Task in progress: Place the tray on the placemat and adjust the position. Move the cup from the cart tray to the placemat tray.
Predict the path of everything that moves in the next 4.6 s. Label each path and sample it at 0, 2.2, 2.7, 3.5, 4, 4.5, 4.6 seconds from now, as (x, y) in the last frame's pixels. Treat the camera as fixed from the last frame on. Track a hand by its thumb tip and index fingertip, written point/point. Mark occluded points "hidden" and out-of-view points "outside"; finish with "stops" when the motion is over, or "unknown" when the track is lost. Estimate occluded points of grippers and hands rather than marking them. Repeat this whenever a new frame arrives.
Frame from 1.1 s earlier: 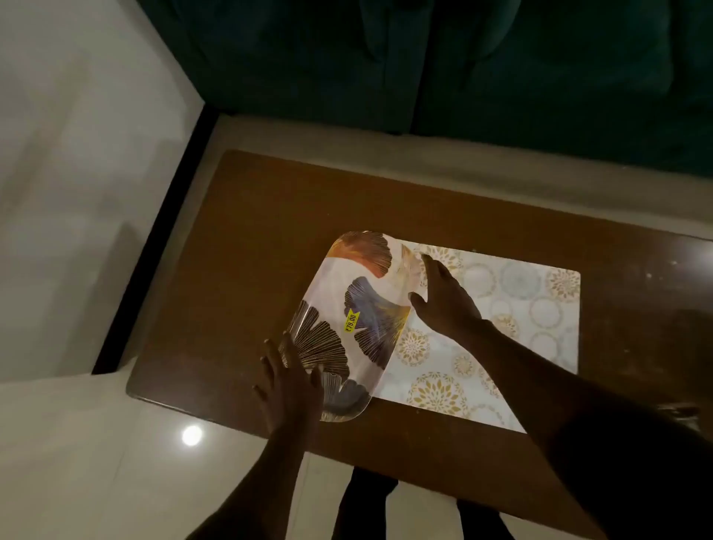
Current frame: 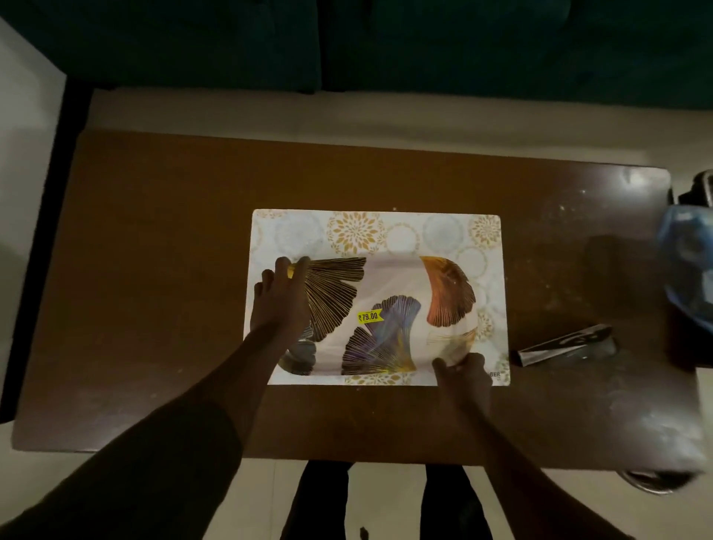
leaf-patterned serving tray: (377, 315) (360, 304) (373, 302) stops
metal napkin holder: (566, 346) (607, 320) (543, 296) (530, 295) stops
left hand: (299, 301)/(304, 262) (493, 291)/(490, 256) (491, 289)/(481, 253) (672, 237)/(664, 201) outside outside outside
right hand: (434, 361)/(458, 362) (571, 334)/(615, 306) (532, 315)/(554, 279) outside outside outside outside

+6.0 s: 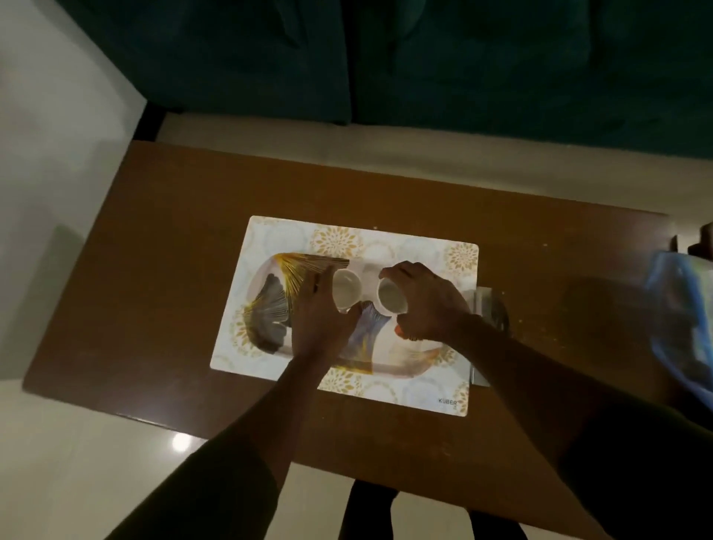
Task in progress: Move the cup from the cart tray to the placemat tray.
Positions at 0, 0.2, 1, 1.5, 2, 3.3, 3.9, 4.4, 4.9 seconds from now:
white cup: (344, 289) (338, 298) (320, 290) (334, 274) stops
white cup: (392, 296) (383, 309) (378, 300) (368, 283) stops
white cup: outside outside outside outside outside outside outside outside (699, 237)
left hand: (361, 307)/(339, 270) (355, 314)/(331, 282) (342, 303)/(312, 274) (351, 287)/(326, 257) (358, 307)/(312, 244) outside outside outside outside/(698, 211)
right hand: (403, 323)/(384, 277) (397, 322)/(371, 291) (370, 316)/(390, 282) (363, 294)/(377, 262) (364, 305)/(386, 257) outside outside outside outside

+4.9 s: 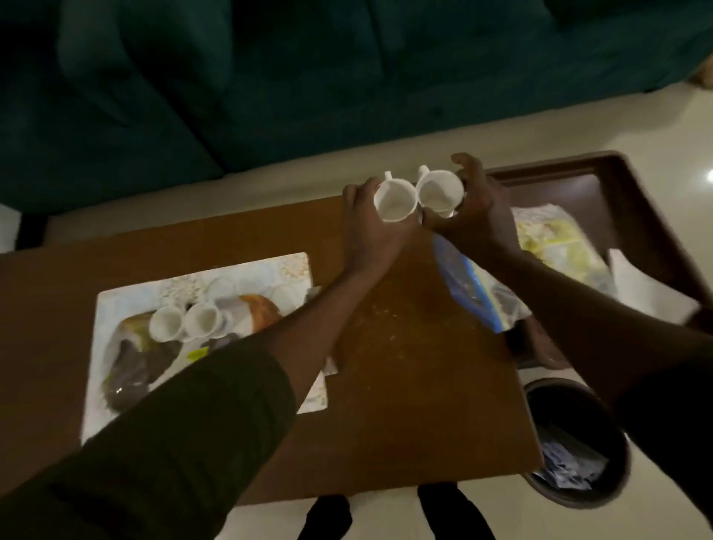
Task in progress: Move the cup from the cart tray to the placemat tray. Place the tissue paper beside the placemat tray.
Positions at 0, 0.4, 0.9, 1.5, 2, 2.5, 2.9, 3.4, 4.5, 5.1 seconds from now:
white cup: (394, 199) (182, 302) (148, 392) (167, 386) (163, 383) (162, 373) (159, 362) stops
white cup: (440, 191) (223, 268) (193, 381) (210, 373) (216, 362) (196, 358) stops
left hand: (423, 211)/(386, 180) (210, 309)/(174, 283) (171, 398)/(137, 382) (149, 415)/(164, 358) (165, 400)/(145, 369) (172, 386)/(144, 369) (166, 374)/(143, 362) (165, 376)/(141, 361) (248, 280)/(239, 263) (497, 263)/(484, 243)
right hand: (418, 216)/(454, 163) (206, 301)/(227, 236) (189, 407)/(185, 362) (195, 399)/(218, 343) (203, 389)/(220, 346) (178, 383)/(199, 343) (172, 378)/(203, 340) (183, 376)/(203, 342) (345, 254)/(345, 237) (582, 284)/(572, 273)

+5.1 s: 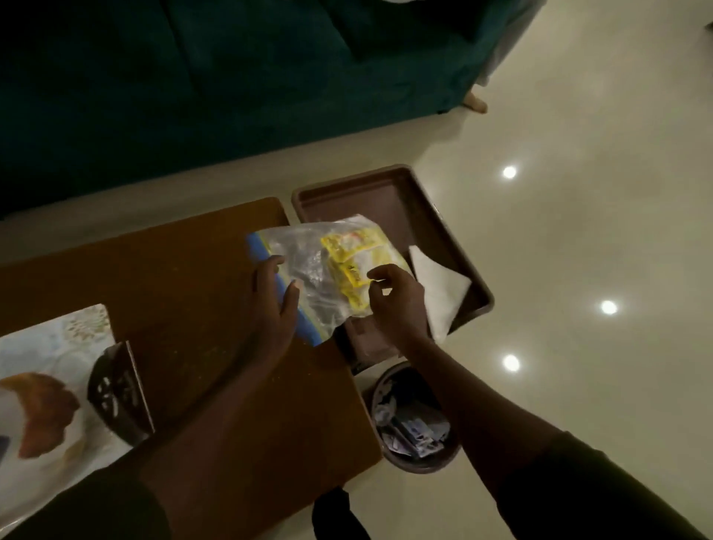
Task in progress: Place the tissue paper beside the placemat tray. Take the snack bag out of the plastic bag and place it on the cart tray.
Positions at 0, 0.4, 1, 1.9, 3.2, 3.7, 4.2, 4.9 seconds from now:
metal napkin holder: (120, 392) (120, 392) (120, 392) (120, 392) (115, 407) (127, 397) (128, 382) (128, 382)
folded white tissue paper: (439, 289) (440, 287) (437, 287) (257, 282) (81, 364) (91, 373) (101, 385) (101, 385)
left hand: (297, 280)/(286, 262) (399, 292)/(402, 272) (443, 330)/(439, 304) (217, 253)/(263, 258) (76, 305)/(105, 313) (86, 315)/(116, 311) (103, 288)/(102, 280) (284, 298)/(289, 296)
right hand: (376, 285)/(369, 276) (466, 298)/(476, 286) (458, 299)/(465, 286) (260, 284)/(260, 270) (79, 401)/(98, 385) (101, 403)/(103, 389) (163, 332)/(176, 329) (285, 291)/(309, 272)

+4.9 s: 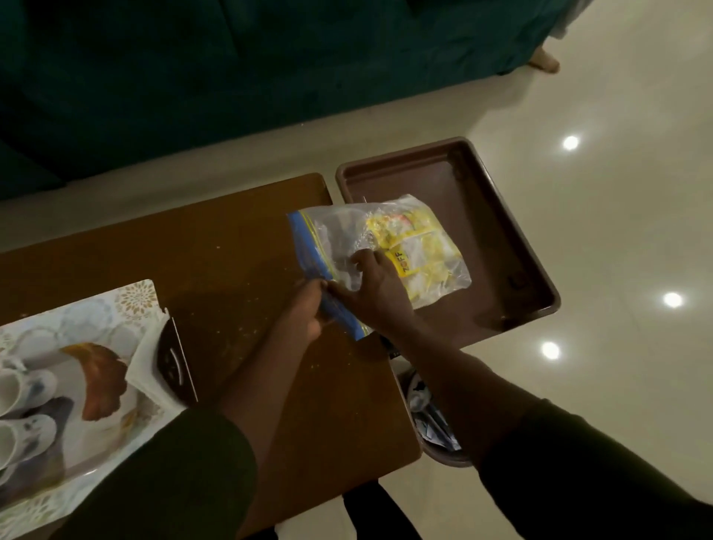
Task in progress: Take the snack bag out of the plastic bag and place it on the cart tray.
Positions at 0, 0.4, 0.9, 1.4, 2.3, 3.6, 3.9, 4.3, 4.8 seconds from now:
clear zip bag with blue seal: (377, 258) (386, 248) (398, 207) (300, 238) (274, 264) (280, 258) (281, 255) (308, 244) (321, 241)
yellow Zoff snack packet: (410, 245) (419, 241) (416, 229) (290, 257) (283, 270) hidden (418, 253) (416, 245) (420, 271)
yellow Zoff snack packet: hidden hidden (416, 239) (259, 281) (225, 350) (269, 307) (285, 284) (315, 282) (332, 280)
left hand: (325, 286)/(329, 283) (347, 254)/(345, 252) (384, 214)/(385, 206) (256, 241)/(253, 241) (235, 280)/(234, 267) (249, 255)/(244, 251) (258, 248)/(251, 235) (289, 232)/(283, 217) (301, 231)/(301, 223)
right hand: (328, 282)/(353, 261) (368, 261)/(372, 250) (446, 189)/(450, 191) (359, 235)/(369, 236) (263, 287)/(289, 272) unknown

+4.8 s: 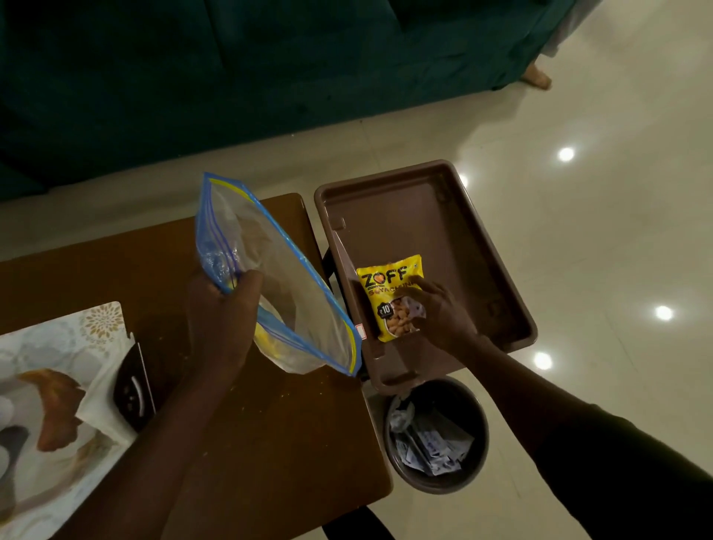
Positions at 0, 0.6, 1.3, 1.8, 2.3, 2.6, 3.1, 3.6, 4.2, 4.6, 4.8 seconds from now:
clear zip bag with blue seal: (278, 278) (268, 297) (246, 295) (231, 306) (236, 308) (275, 305) (287, 297) (258, 285) (283, 342) (295, 353) (299, 374)
yellow Zoff snack packet: (267, 340) (251, 323) (272, 312) (281, 221) (451, 270) (464, 292) (452, 290) (444, 298) stops
left hand: (256, 269)/(255, 262) (236, 285)/(230, 285) (217, 303)/(210, 317) (202, 304)/(177, 329) (218, 309)/(210, 311) (255, 308)/(249, 315) (268, 297)/(268, 294) (226, 274)/(222, 258) (248, 347)/(201, 283) (256, 368)/(252, 298) (255, 395)/(257, 322)
right hand: (416, 321)/(398, 289) (255, 277)/(246, 291) (280, 304)/(283, 292) (315, 209)/(324, 190) (442, 248)/(451, 239) (464, 272)/(459, 269) (449, 269)/(441, 247) (285, 374)/(310, 302) (329, 313)/(333, 304) (343, 319)/(346, 297) (314, 403)/(351, 298)

